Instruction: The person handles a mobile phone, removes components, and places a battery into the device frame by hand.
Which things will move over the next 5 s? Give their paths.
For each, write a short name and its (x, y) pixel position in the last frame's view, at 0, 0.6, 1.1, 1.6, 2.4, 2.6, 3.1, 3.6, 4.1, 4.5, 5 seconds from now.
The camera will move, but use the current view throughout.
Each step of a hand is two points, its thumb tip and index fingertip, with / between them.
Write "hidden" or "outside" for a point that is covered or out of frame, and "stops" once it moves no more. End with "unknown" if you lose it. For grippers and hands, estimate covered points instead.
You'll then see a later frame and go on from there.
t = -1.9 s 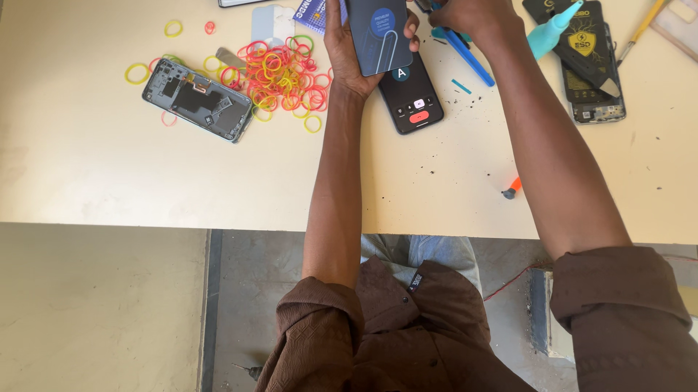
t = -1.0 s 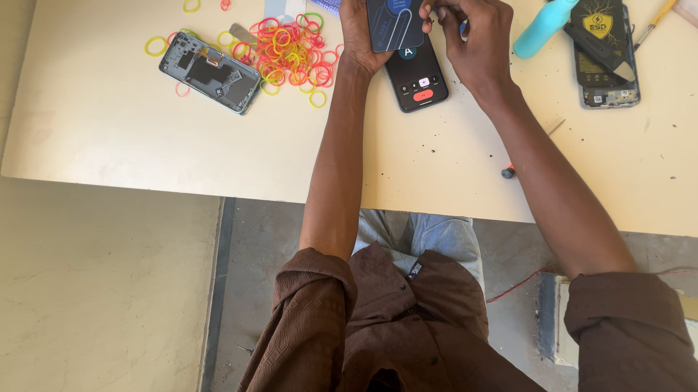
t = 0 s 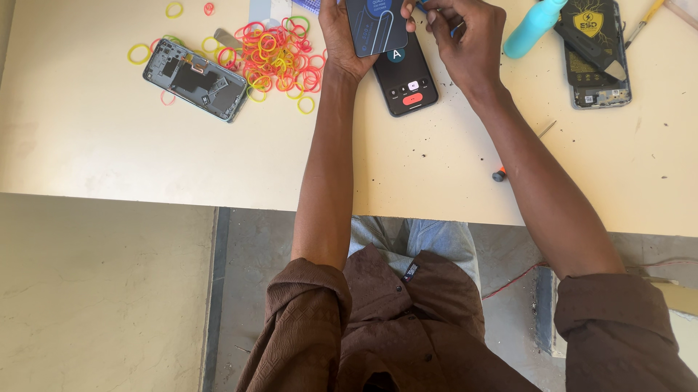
smartphone with blue sticker on its screen: (376, 22) (362, 6) outside outside outside (375, 2) (378, 2) (392, 2) (392, 4) stops
right hand: (436, 12)/(427, 7) (434, 21)/(421, 13) (448, 11)/(427, 6) (438, 15)/(422, 11) (438, 17)/(422, 6) (438, 19)/(422, 7) (418, 8)/outside outside/(431, 12) outside/(429, 11) stops

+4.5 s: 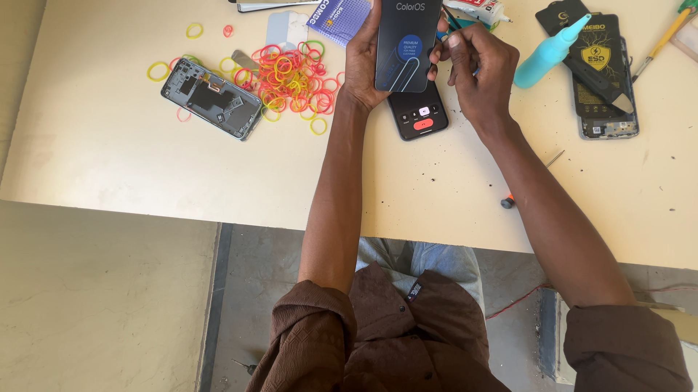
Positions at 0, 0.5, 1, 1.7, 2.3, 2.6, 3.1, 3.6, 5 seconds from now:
smartphone with blue sticker on its screen: (407, 40) (403, 41) (394, 43) (372, 30) (378, 39) (379, 42) (379, 41) (379, 33) (379, 33)
white and red glue tube: (476, 8) (476, 8) (476, 8) (476, 8) (476, 8) (476, 8) (476, 8) (476, 8) (450, 9)
left hand: outside/(432, 10) (368, 2)/(425, 9) (358, 3)/(412, 8) outside (337, 2)/(385, 12) (339, 3)/(384, 11) (339, 3)/(386, 13) outside/(387, 0) outside
right hand: (450, 32)/(440, 40) (448, 34)/(440, 45) (443, 38)/(442, 53) (446, 51)/(435, 39) (466, 54)/(442, 53) (465, 54)/(443, 52) (460, 50)/(441, 53) (456, 47)/(445, 31) (472, 30)/(483, 31)

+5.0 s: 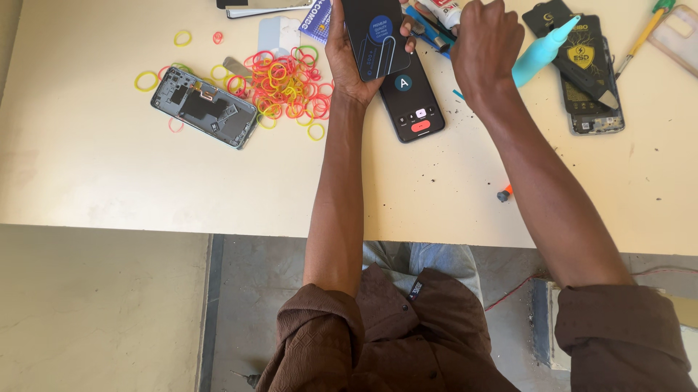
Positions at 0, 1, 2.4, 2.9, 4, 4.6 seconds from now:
smartphone with blue sticker on its screen: (376, 35) (377, 41) (381, 45) (381, 49) (388, 51) (380, 50)
white and red glue tube: (445, 10) (424, 18) (433, 35) stops
left hand: outside (338, 4)/(383, 11) (344, 5)/(390, 19) (346, 6)/(390, 19) (354, 13)/(401, 18) (341, 17)/(373, 19)
right hand: (463, 30)/(475, 31) (450, 30)/(453, 42) (450, 42)/(453, 43) (468, 13)/(475, 28) unknown

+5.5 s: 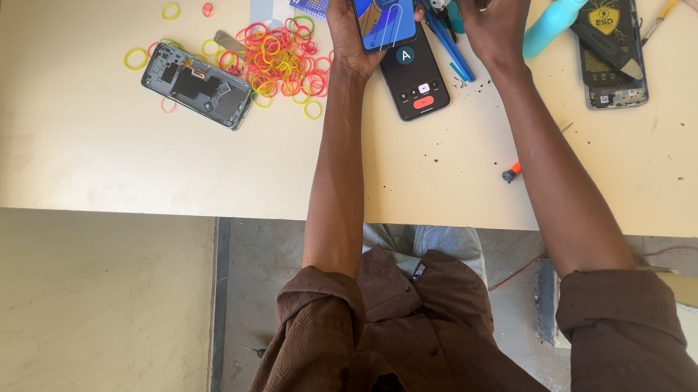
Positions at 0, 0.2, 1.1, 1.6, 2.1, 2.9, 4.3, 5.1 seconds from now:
smartphone with blue sticker on its screen: (385, 21) (384, 21) (392, 13) (394, 16) (394, 14) outside stops
right hand: outside/(460, 2) outside/(459, 1) (415, 16)/outside (420, 14)/outside outside (407, 46)/(400, 35) (409, 36)/(403, 35) (404, 45)/(401, 42)

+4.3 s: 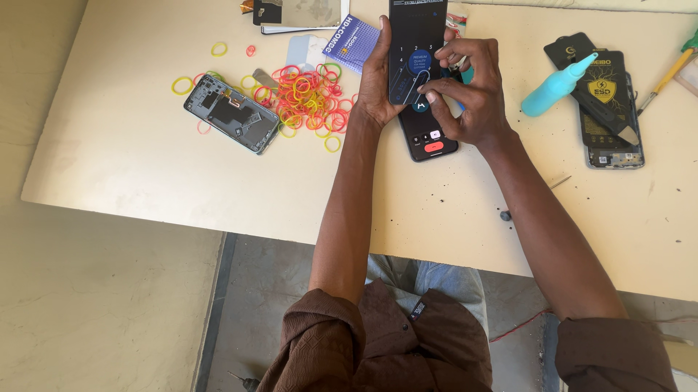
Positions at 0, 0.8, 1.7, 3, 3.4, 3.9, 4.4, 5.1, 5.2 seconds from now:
left hand: (379, 22)/(429, 25) (379, 21)/(433, 22) (380, 24)/(431, 28) (380, 22)/(433, 25) (380, 22)/(436, 23) (380, 22)/(434, 26) (381, 26)/(431, 29) (380, 24)/(442, 27) (380, 24)/(444, 27)
right hand: (430, 92)/(425, 91) (425, 98)/(423, 96) (427, 96)/(423, 93) (422, 98)/(419, 91) (422, 103)/(421, 97) (425, 96)/(420, 91) (427, 93)/(423, 86) (420, 91)/(458, 25) (423, 91)/(458, 26)

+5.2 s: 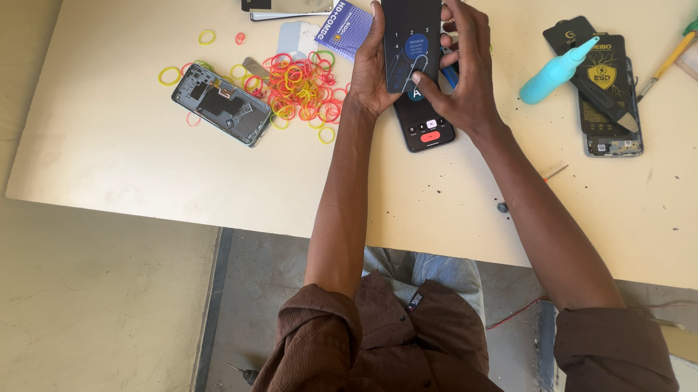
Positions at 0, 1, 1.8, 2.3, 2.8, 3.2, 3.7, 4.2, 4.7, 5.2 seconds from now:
smartphone with blue sticker on its screen: (411, 41) (426, 27) (427, 29) (432, 34) (435, 37) (434, 38) (432, 38) (434, 36) (426, 20) (432, 18)
left hand: (370, 5)/(437, 8) (383, 11)/(439, 9) (377, 13)/(428, 9) (408, 28)/(436, 13) (411, 30)/(439, 17) (406, 26)/(437, 24) (404, 25)/(440, 25) (405, 24)/(433, 18) (406, 24)/(436, 15) (407, 30)/(432, 12)
right hand: (416, 76)/(452, 6) (433, 60)/outside (434, 63)/outside (437, 65)/outside (457, 47)/outside (445, 53)/outside (439, 67)/(467, 2) (439, 62)/outside (450, 36)/outside (458, 39)/(468, 7)

